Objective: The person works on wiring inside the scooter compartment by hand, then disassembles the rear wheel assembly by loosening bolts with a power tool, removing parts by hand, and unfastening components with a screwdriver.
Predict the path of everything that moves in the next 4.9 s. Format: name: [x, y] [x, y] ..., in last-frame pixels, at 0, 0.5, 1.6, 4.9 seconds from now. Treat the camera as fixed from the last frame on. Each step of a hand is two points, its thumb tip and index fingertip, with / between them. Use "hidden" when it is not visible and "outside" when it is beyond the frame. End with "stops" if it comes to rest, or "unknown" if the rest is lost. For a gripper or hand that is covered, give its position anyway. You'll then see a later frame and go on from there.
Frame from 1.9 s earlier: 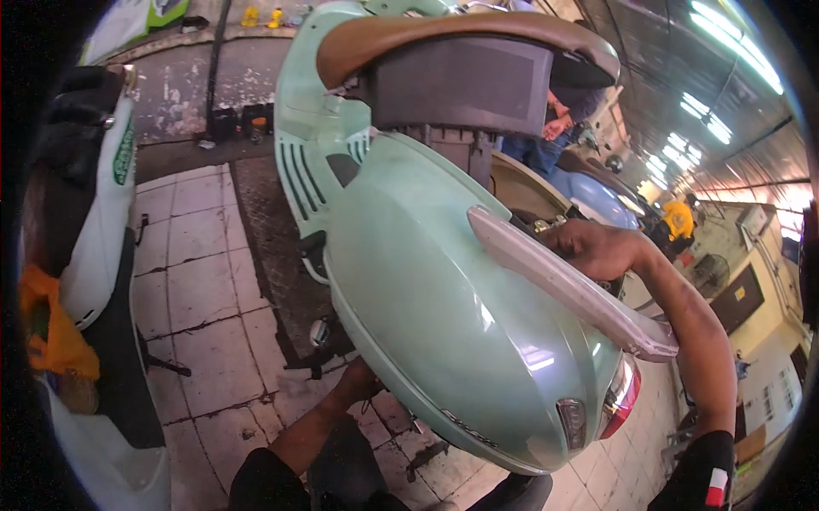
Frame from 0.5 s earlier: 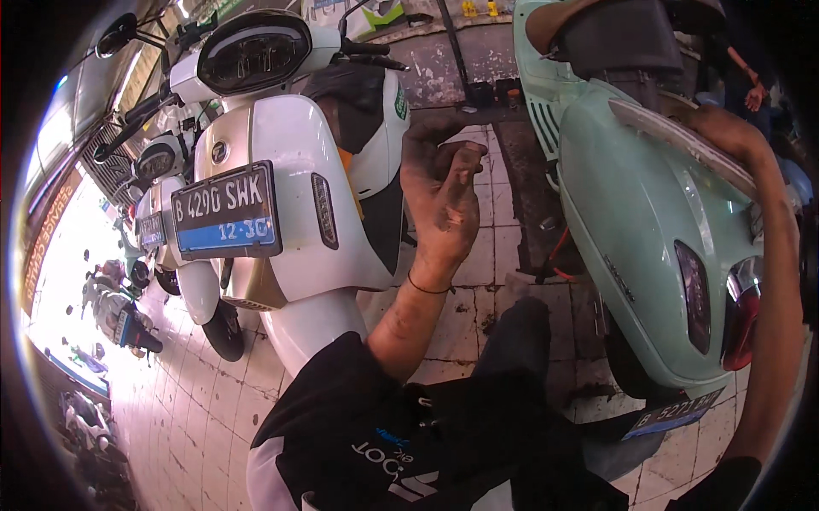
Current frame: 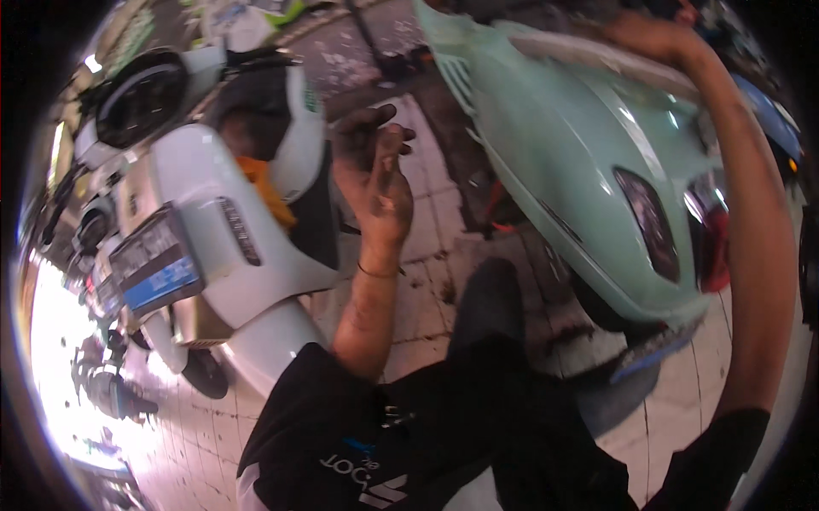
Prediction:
orange-red cable: [494, 211] [494, 211] [418, 209] hidden
left hand: [387, 139]/[367, 118] [541, 253]/[543, 237] [490, 205]/[475, 190] unknown
right hand: [584, 33]/[588, 37] [632, 41]/[620, 36] [687, 24]/[689, 26] [674, 240]/[675, 238]

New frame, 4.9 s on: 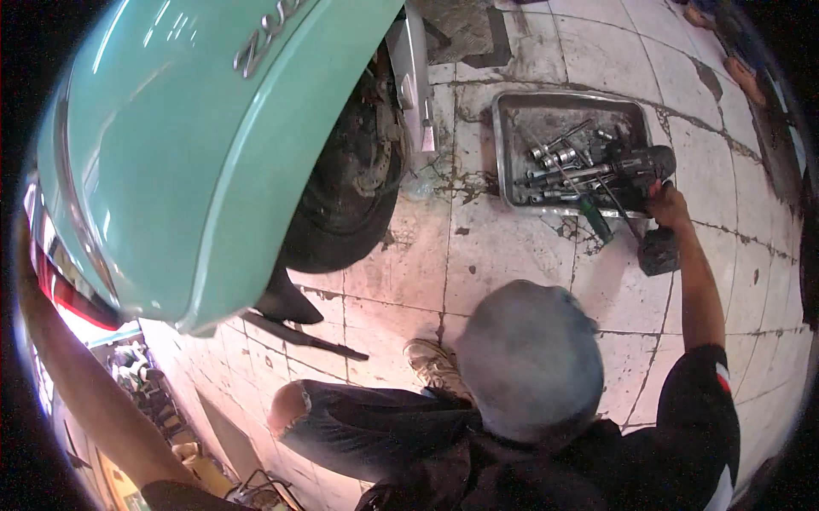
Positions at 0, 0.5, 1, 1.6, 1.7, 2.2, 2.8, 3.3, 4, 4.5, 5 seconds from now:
black cordless impact wrench: [644, 166] [711, 289] [620, 236] [575, 168] [569, 155] [576, 121] [591, 184] [568, 187] [597, 218] [542, 283] [542, 283]
long socket extension bar: [578, 175] [663, 210] [489, 151] [458, 131] [457, 124] [459, 108] [476, 160] [457, 170] [507, 198] [486, 306] [486, 306]
brake caliper with hose: hidden [389, 127] [389, 127] [389, 127] [389, 127] [389, 127] [389, 127] [389, 127] hidden hidden [386, 172]
right hand: [652, 197]/[658, 197] [678, 296]/[681, 284] [581, 258]/[582, 238] [556, 186]/[551, 183] [554, 171]/[551, 170] [556, 149]/[554, 151] [574, 210]/[569, 200] [549, 214]/[547, 204] [589, 242]/[584, 230] [603, 311]/[584, 298] [345, 132]/[345, 112]

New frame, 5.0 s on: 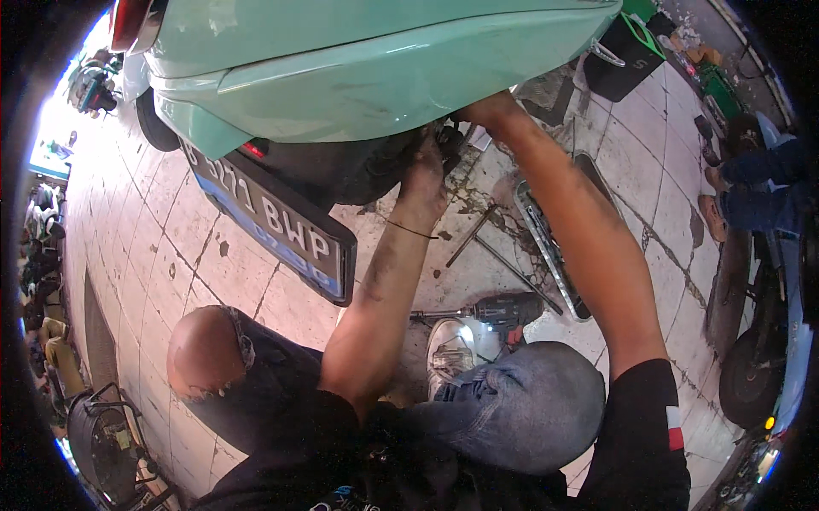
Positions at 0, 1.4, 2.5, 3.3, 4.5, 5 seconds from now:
brake caliper with hose: [450, 138] [520, 243] [517, 195] stops
black T-handle wrench: [508, 266] hidden [498, 261] [578, 276] [609, 283] [609, 283]
left hand: [423, 117]/[438, 111] [494, 234]/[484, 195] [458, 245]/[461, 234] [479, 216]/[475, 206] [464, 271]/[456, 255] [459, 268]/[449, 253]
right hand: [432, 82]/[435, 67] [540, 269]/[530, 246] [513, 279]/[516, 260] [594, 301]/[601, 288] [496, 327]/[499, 331] [498, 333]/[511, 332]

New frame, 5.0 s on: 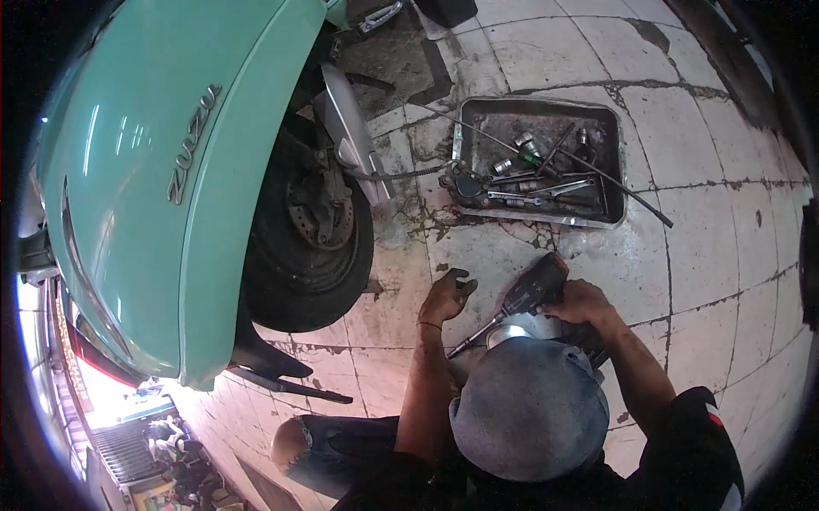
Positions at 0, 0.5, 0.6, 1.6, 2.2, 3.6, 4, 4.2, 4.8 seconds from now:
left hand: [476, 280]/[464, 272] [483, 276]/[472, 269] [482, 277]/[474, 268] [499, 256]/[493, 247] [499, 228]/[492, 221] [503, 254]/[495, 230] [495, 255]/[484, 233] [503, 260]/[491, 240] [486, 281]/[474, 271]

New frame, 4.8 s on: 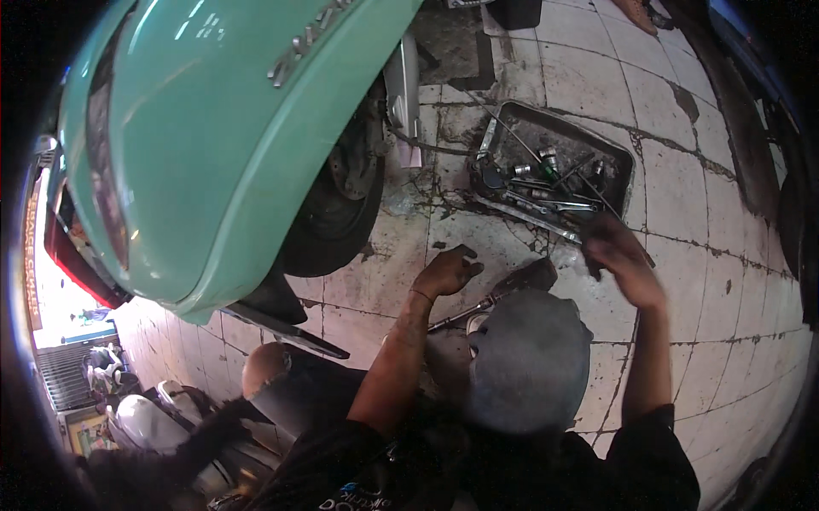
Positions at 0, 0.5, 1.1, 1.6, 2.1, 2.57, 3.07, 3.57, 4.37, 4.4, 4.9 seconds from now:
black cordless impact wrench: [527, 280] [526, 286] [524, 286] [527, 285] [520, 287] [511, 289] [525, 287] [634, 331] [634, 339] [632, 339] [630, 319]
long socket extension bar: [458, 317] [461, 315] [463, 313] [463, 315] [478, 303] [478, 303] [446, 318] [588, 230] [590, 189] stops
large chrome socket: [548, 155] [548, 155] [548, 155] [548, 155] [548, 155] [548, 155] [548, 155] [548, 155] [548, 151] [544, 149] [479, 178]
left hand: [485, 267]/[472, 255] [483, 307]/[477, 301] [539, 227]/[532, 213] [558, 203]/[555, 174] [525, 212]/[514, 196] [492, 230]/[486, 221] [505, 305]/[489, 288] [600, 242]/[586, 229] [563, 165]/[556, 161] [561, 163]/[555, 159] [508, 187]/[490, 162]
right hand: [585, 253]/[581, 241] [540, 293]/[555, 288] [532, 292]/[540, 304] [533, 286]/[545, 291] [487, 281]/[488, 228] [505, 271]/[509, 237] [527, 317]/[538, 313] [618, 342]/[622, 353] [605, 350]/[607, 352] [597, 355]/[599, 357] [578, 357]/[575, 360]

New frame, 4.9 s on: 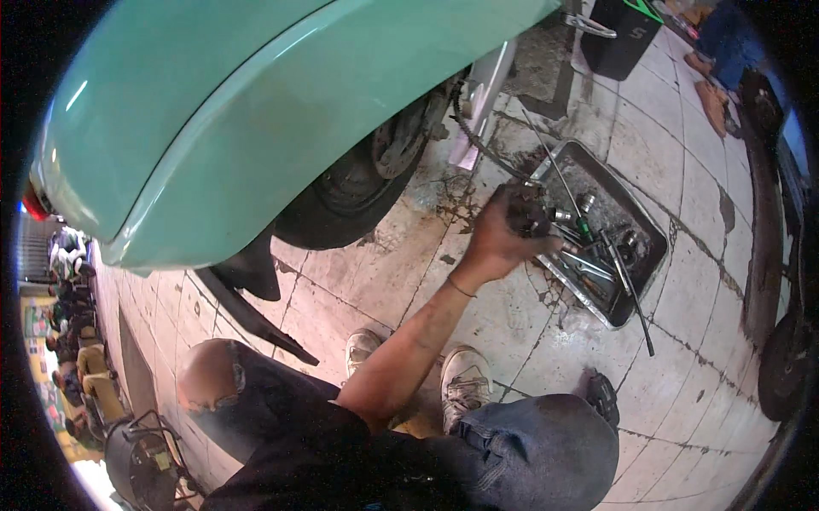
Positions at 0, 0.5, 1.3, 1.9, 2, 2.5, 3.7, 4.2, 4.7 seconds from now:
black cordless impact wrench: [601, 396] [546, 272] [511, 257] [528, 187] [523, 183] [513, 171] [579, 367] [544, 409] [550, 413]
large chrome socket: [530, 211] [456, 209] [455, 201] [455, 170] [455, 165] [454, 141] [440, 212] hidden hidden
left hand: [554, 231]/[544, 198] [438, 173]/[454, 186] [461, 165]/[469, 182] [463, 128]/[491, 136] [463, 126]/[483, 136] [440, 142]/[443, 136] [452, 226]/[453, 212] [550, 306]/[549, 291] [563, 351]/[562, 320]
right hand: [540, 417]/[535, 418] [510, 303]/[514, 286] [485, 281]/[485, 275] [493, 227]/[491, 221] [491, 221]/[489, 216] [492, 206]/[493, 206] [545, 380]/[549, 369] [529, 431]/[540, 430] [611, 295]/[613, 297]

